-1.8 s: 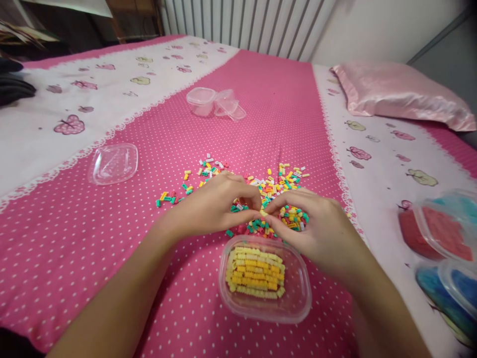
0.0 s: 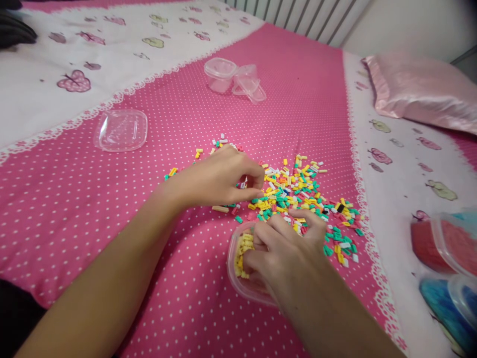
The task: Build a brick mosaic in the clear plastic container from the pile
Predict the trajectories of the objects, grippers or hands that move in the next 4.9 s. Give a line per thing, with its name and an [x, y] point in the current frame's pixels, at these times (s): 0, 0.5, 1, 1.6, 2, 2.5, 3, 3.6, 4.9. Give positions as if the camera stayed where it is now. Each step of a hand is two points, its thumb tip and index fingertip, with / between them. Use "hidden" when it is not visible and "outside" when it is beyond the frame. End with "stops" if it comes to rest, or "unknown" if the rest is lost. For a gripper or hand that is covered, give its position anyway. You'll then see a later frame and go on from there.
yellow brick: hidden hidden hidden hidden [255, 176] [257, 178] [266, 183] [280, 191] [278, 195]
left hand: [260, 191]/[252, 198] [271, 196]/[282, 186] [270, 186]/[262, 185] [256, 178]/[258, 182] [253, 178]/[254, 178] [260, 181]/[253, 174] [306, 214]/[266, 191] [291, 197]/[278, 189] [280, 192]/[280, 199]
right hand: [254, 245]/[254, 268] [299, 183]/[289, 174] [281, 187]/[272, 179] [287, 184]/[280, 174] [289, 184]/[280, 174] [290, 181]/[281, 172] [278, 194]/[273, 197] [280, 193]/[280, 189] [278, 199]/[279, 195]

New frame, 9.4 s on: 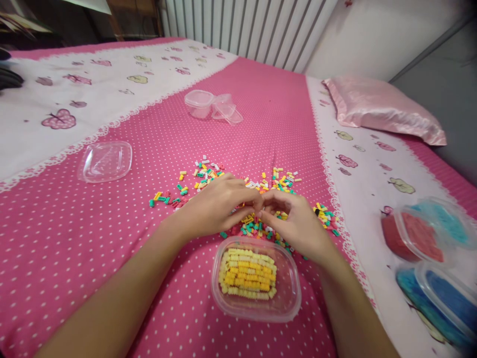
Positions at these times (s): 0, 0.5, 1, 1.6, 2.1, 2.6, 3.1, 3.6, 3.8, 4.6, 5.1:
left hand: [254, 209]/[256, 214] [250, 207]/[253, 212] [254, 207]/[254, 208] [255, 208]/[256, 210] [247, 187]/[258, 184] [248, 190]/[257, 188] [248, 190]/[258, 189] [246, 190]/[254, 187] [249, 206]/[250, 203] [240, 212]/[241, 210] [246, 211]/[251, 207]
right hand: [257, 212]/[255, 211] [256, 213]/[254, 211] [255, 212]/[253, 208] [255, 211]/[253, 209] [274, 280]/[266, 283] [236, 301]/[231, 273] [235, 279]/[238, 280] [264, 269]/[259, 279] [285, 219]/[280, 219] [258, 210]/[256, 212] [251, 212]/[251, 208]

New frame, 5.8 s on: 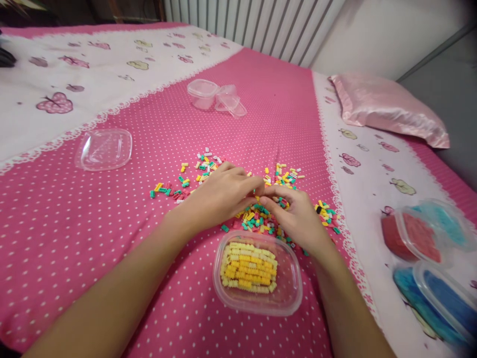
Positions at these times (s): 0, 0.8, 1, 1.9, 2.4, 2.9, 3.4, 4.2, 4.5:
yellow brick: [257, 198] [258, 205] [259, 206] [257, 205] [269, 230] hidden hidden hidden hidden
left hand: [257, 199]/[255, 196] [261, 207]/[256, 206] [263, 208]/[257, 207] [260, 208]/[256, 204] [255, 199]/[251, 202] stops
right hand: [259, 198]/[254, 197] [260, 203]/[256, 207] [260, 204]/[256, 207] [261, 206]/[257, 209] [277, 230]/[272, 233] [269, 266]/[267, 285] [260, 270]/[261, 289] [258, 268]/[258, 287] [250, 261]/[253, 281]

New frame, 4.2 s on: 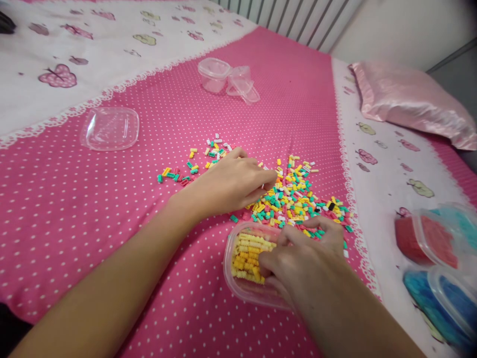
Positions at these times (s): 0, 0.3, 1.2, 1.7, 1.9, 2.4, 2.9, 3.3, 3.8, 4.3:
yellow brick: hidden hidden hidden hidden hidden [275, 207] [280, 206] [285, 281] hidden hidden
left hand: [265, 188]/[263, 192] [265, 187]/[263, 192] [265, 187]/[263, 192] [265, 200]/[262, 201] [262, 204]/[258, 205] [262, 202]/[260, 203] [261, 202]/[258, 203] [261, 200]/[258, 202] [262, 197]/[257, 203] [260, 196]/[259, 201]
right hand: [266, 260]/[265, 278] [258, 252]/[261, 272] [252, 250]/[248, 275] [303, 196]/[294, 194] [278, 204]/[273, 205] [281, 206]/[276, 211] [287, 208]/[282, 209] [289, 274]/[293, 287] [289, 269]/[285, 275] [288, 263]/[284, 272]

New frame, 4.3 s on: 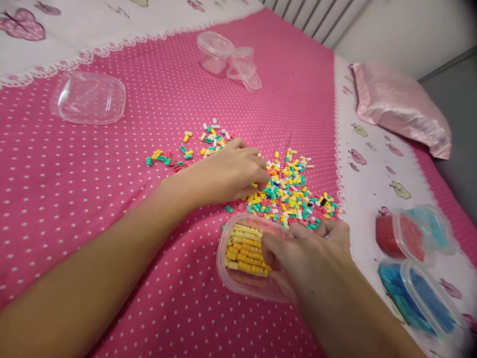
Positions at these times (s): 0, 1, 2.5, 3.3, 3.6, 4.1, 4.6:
left hand: [256, 188]/[254, 193] [256, 188]/[255, 193] [273, 188]/[270, 191] [265, 169]/[253, 180] [261, 171]/[257, 177] [253, 181]/[250, 181] [251, 192]/[254, 190]
right hand: [279, 255]/[275, 263] [276, 274]/[273, 268] [282, 204]/[279, 195] [256, 237]/[249, 244] [253, 237]/[245, 244] [261, 237]/[254, 245] [277, 188]/[263, 190]

